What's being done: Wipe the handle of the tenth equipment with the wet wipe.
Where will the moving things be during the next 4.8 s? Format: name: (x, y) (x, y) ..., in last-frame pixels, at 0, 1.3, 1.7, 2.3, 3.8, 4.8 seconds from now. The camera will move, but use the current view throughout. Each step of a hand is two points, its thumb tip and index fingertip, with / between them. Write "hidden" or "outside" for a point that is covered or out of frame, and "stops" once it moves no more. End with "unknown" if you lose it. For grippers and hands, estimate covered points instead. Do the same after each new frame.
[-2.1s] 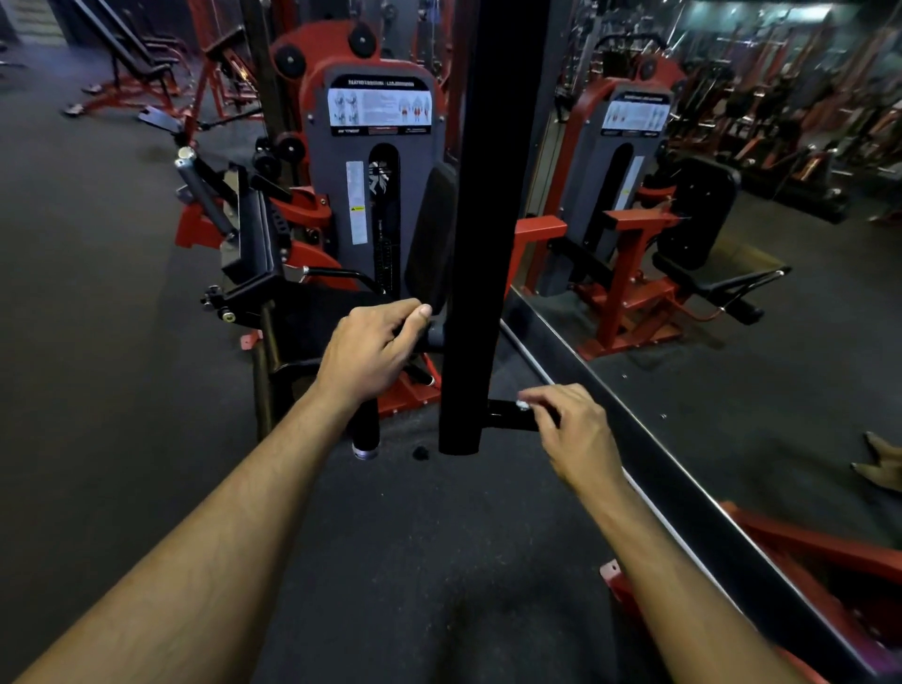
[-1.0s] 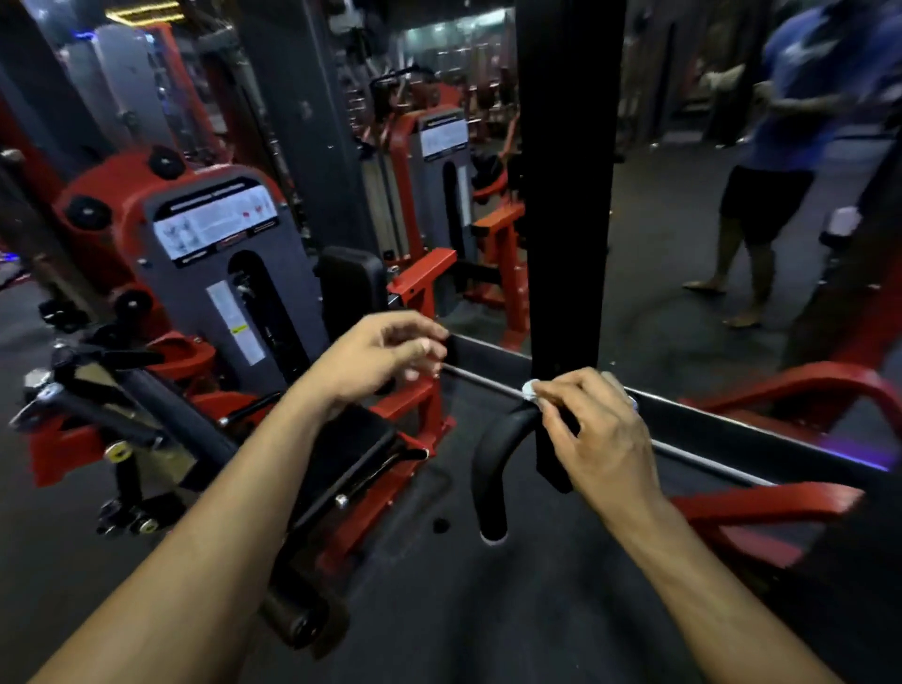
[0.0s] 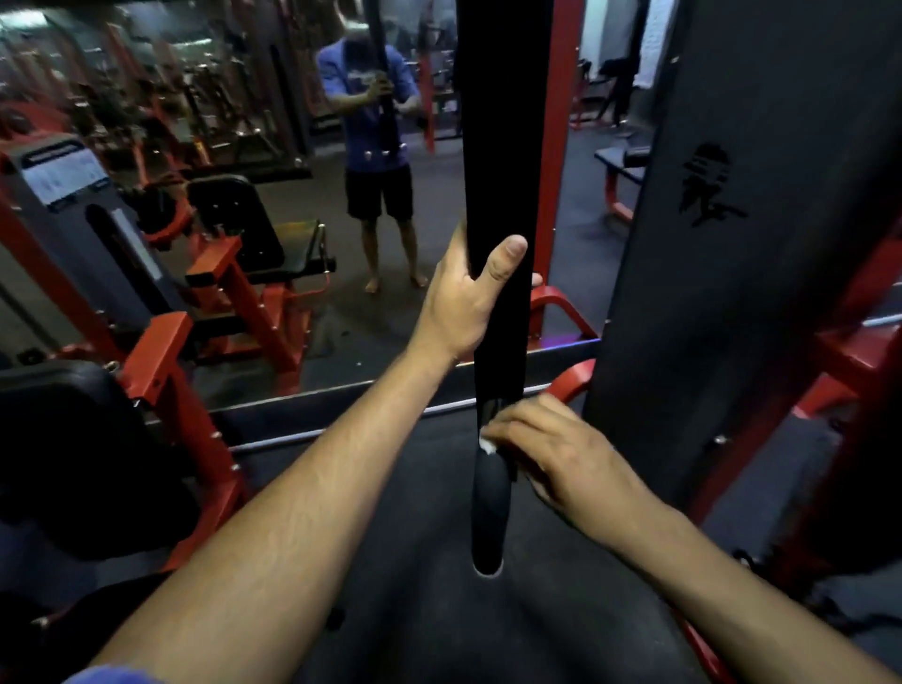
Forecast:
white wet wipe: (488, 443) (472, 475) (476, 467) (476, 506) (518, 542) (477, 464)
left hand: (532, 234)/(511, 227) (520, 241)/(509, 224) (524, 242)/(511, 221) (521, 253)/(507, 230) (519, 292)/(494, 251) (506, 295)/(484, 254)
right hand: (511, 444)/(487, 426) (494, 498)/(472, 478) (482, 482)/(474, 465) (486, 528)/(475, 496) (526, 552)/(519, 538) (505, 459)/(498, 445)

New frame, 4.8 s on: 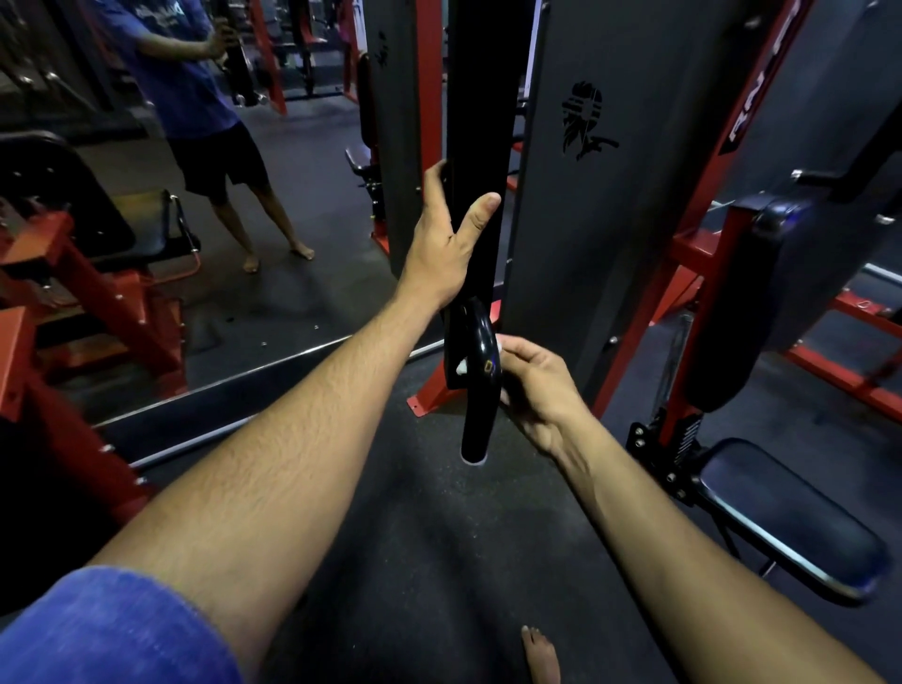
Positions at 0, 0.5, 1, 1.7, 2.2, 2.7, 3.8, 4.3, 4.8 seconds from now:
white wet wipe: (464, 367) (465, 369) (466, 360) (468, 392) (499, 432) (464, 341) hidden (474, 382) (482, 443)
left hand: (486, 193)/(452, 163) (484, 198)/(451, 165) (486, 204)/(455, 167) (485, 208)/(453, 171) (490, 212)/(452, 168) (494, 225)/(459, 180) (504, 228)/(464, 181) (495, 226)/(460, 182) (496, 228)/(461, 185)
right hand: (489, 354)/(479, 346) (490, 357)/(478, 347) (489, 357)/(481, 348) (487, 370)/(478, 367) (503, 426)/(487, 420) (470, 378)/(464, 376) (484, 466)/(494, 474) (480, 392)/(481, 388) (487, 465)/(478, 463)

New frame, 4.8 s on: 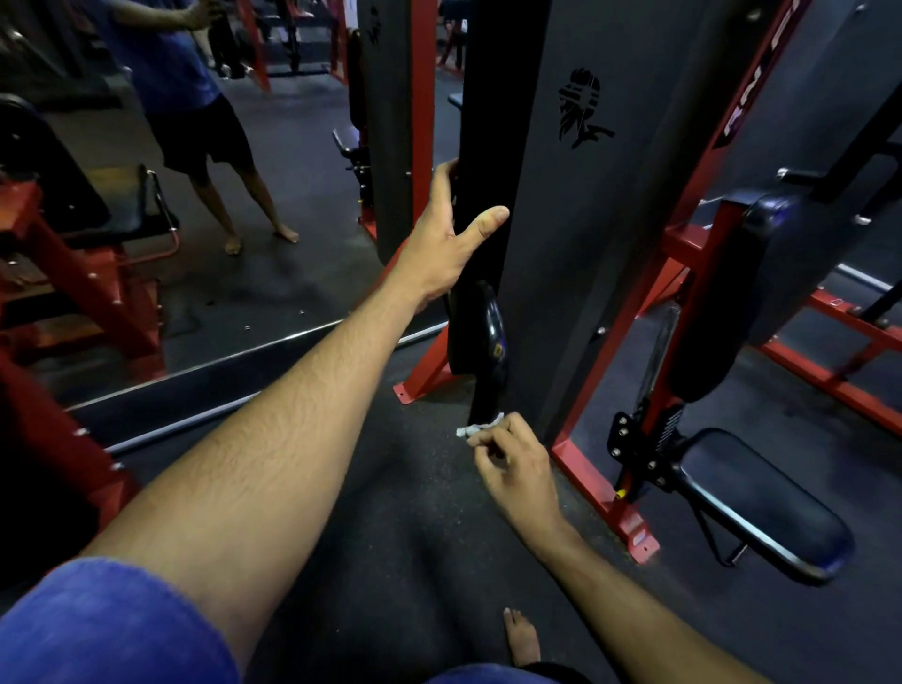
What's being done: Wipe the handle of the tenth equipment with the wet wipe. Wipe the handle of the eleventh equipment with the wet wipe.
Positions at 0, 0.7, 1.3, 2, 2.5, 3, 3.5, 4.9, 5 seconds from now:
white wet wipe: (478, 429) (459, 443) (468, 367) (459, 417) (461, 436) (563, 427) (854, 477) outside outside
left hand: (501, 211)/(466, 166) (493, 213)/(454, 164) (495, 215)/(459, 168) (498, 214)/(459, 165) (464, 288)/(438, 245) (596, 330)/(596, 298) (852, 406)/(868, 389) outside outside
right hand: (482, 451)/(474, 449) (471, 424)/(446, 434) (496, 318)/(467, 341) (505, 356)/(454, 395) (481, 436)/(451, 438) (581, 417)/(569, 411) (866, 496)/(853, 472) outside outside

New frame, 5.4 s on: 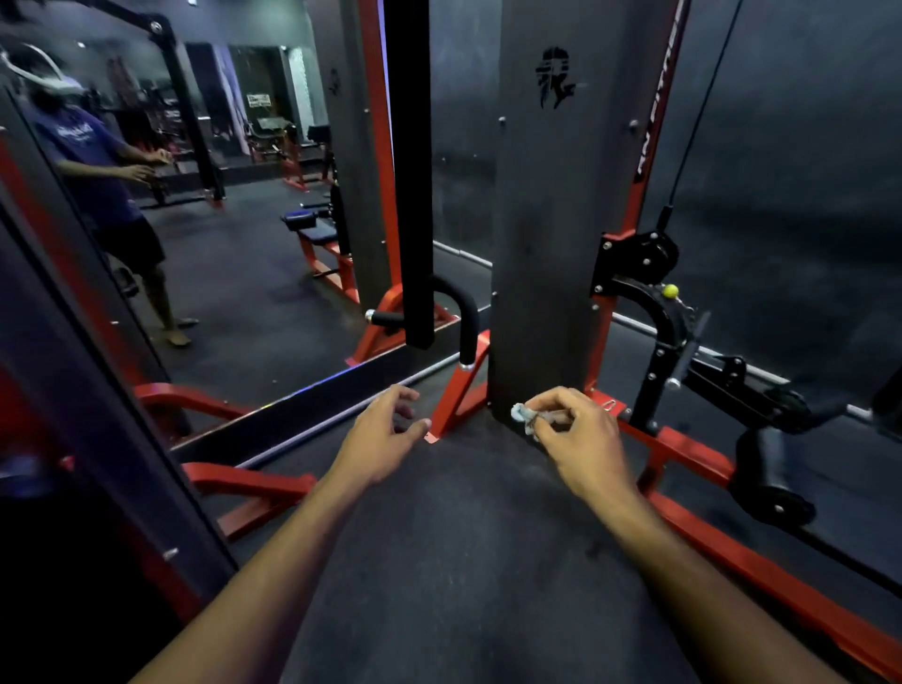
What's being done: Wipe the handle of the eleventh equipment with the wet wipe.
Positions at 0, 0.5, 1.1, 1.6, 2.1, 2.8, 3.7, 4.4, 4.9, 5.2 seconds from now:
white wet wipe: (524, 415) (443, 271) (426, 279) (400, 294) (403, 292) (419, 300) (438, 321) (455, 323) (445, 375) (442, 338)
left hand: (427, 418)/(418, 395) (414, 284)/(392, 253) (428, 306)/(413, 301) (405, 323)/(393, 318) stops
right hand: (531, 414)/(521, 410) (457, 272)/(445, 271) (440, 284)/(426, 278) (407, 307)/(399, 298) (410, 306)/(403, 296) (422, 306)/(416, 299) (437, 330)/(436, 326) (455, 329)/(456, 324) (444, 380)/(442, 366) (445, 344)/(442, 332)

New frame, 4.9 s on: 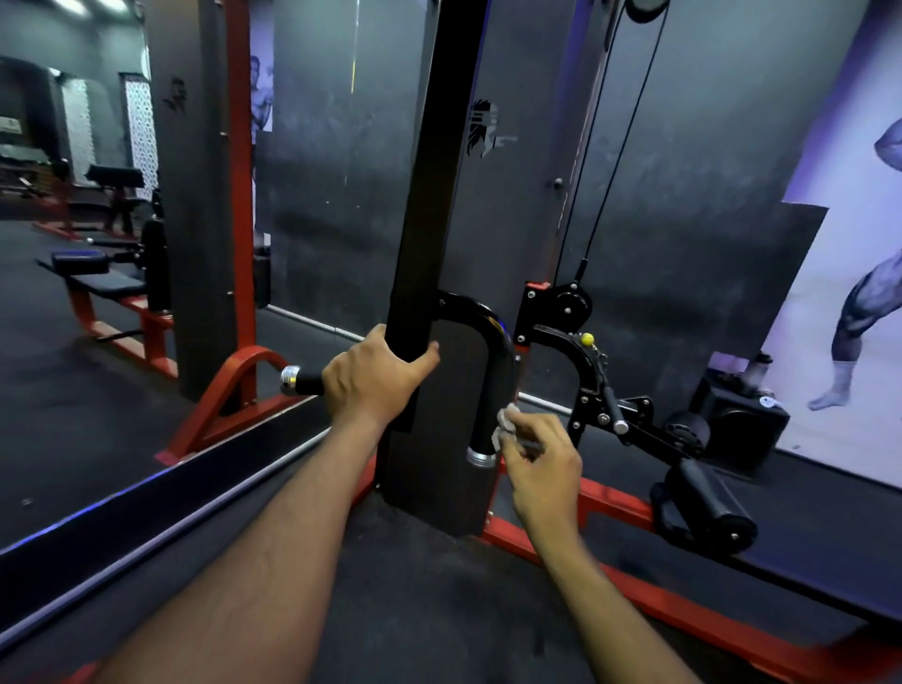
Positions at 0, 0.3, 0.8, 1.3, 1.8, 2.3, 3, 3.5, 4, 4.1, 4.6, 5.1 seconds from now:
white wet wipe: (505, 424) (501, 367) (483, 373) (467, 431) (495, 324) (484, 343) (465, 460) (486, 292) (452, 286) (450, 283) (452, 287) (474, 298)
left hand: (436, 340)/(398, 351) (436, 341)/(398, 347) (436, 340)/(397, 350) (437, 337)/(395, 353) (408, 322)/(393, 349) (407, 321)/(393, 353) (408, 322)/(396, 351) (408, 323)/(397, 348) (408, 322)/(399, 347) (409, 322)/(399, 346) (410, 322)/(402, 351) (417, 323)/(407, 346)
right hand: (501, 434)/(501, 411) (508, 376)/(499, 358) (503, 384)/(492, 383) (485, 432)/(490, 438) (505, 335)/(495, 328) (498, 349)/(483, 339) (483, 481)/(468, 468) (482, 292)/(476, 290) (450, 290)/(441, 296) (452, 285)/(442, 294) (459, 283)/(443, 303) (480, 295)/(463, 316)

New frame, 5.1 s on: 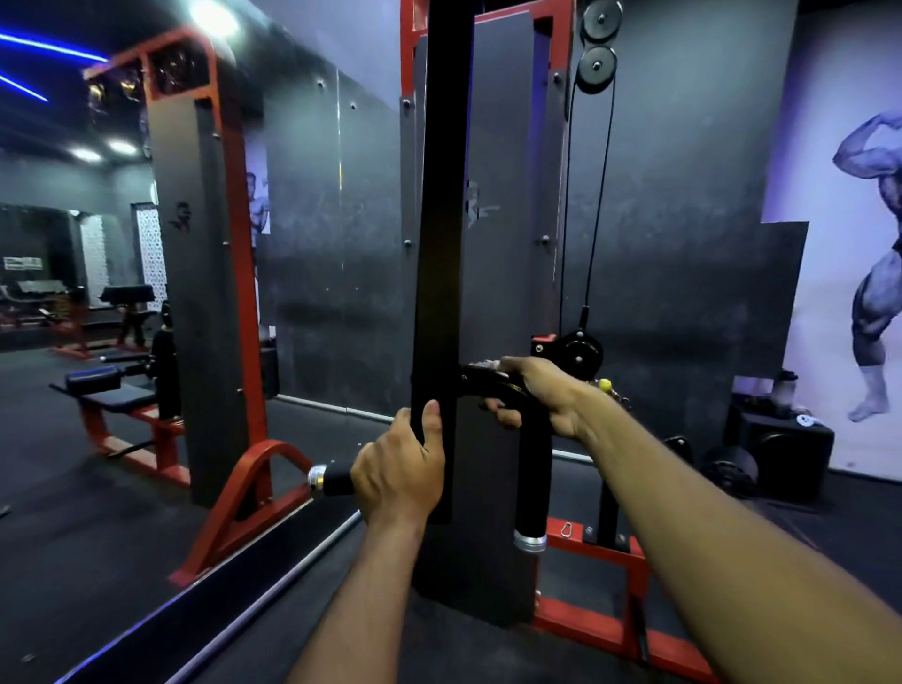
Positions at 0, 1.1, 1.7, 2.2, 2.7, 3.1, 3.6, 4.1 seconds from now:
white wet wipe: (488, 367) (509, 430) (506, 411) (544, 493) (537, 544) (532, 556) (470, 362) (473, 361)
left hand: (434, 404)/(426, 427) (429, 403)/(420, 427) (428, 403)/(420, 434) (430, 399)/(418, 434) (428, 397)/(418, 438) (427, 401)/(420, 441) (427, 402)/(416, 425) (322, 449)/(341, 449)
right hand: (494, 362)/(480, 387) (527, 418)/(503, 419) (532, 393)/(519, 385) (545, 497)/(534, 487) (543, 537)/(540, 524) (544, 545)/(536, 538) (479, 371)/(471, 361) (492, 370)/(472, 362)

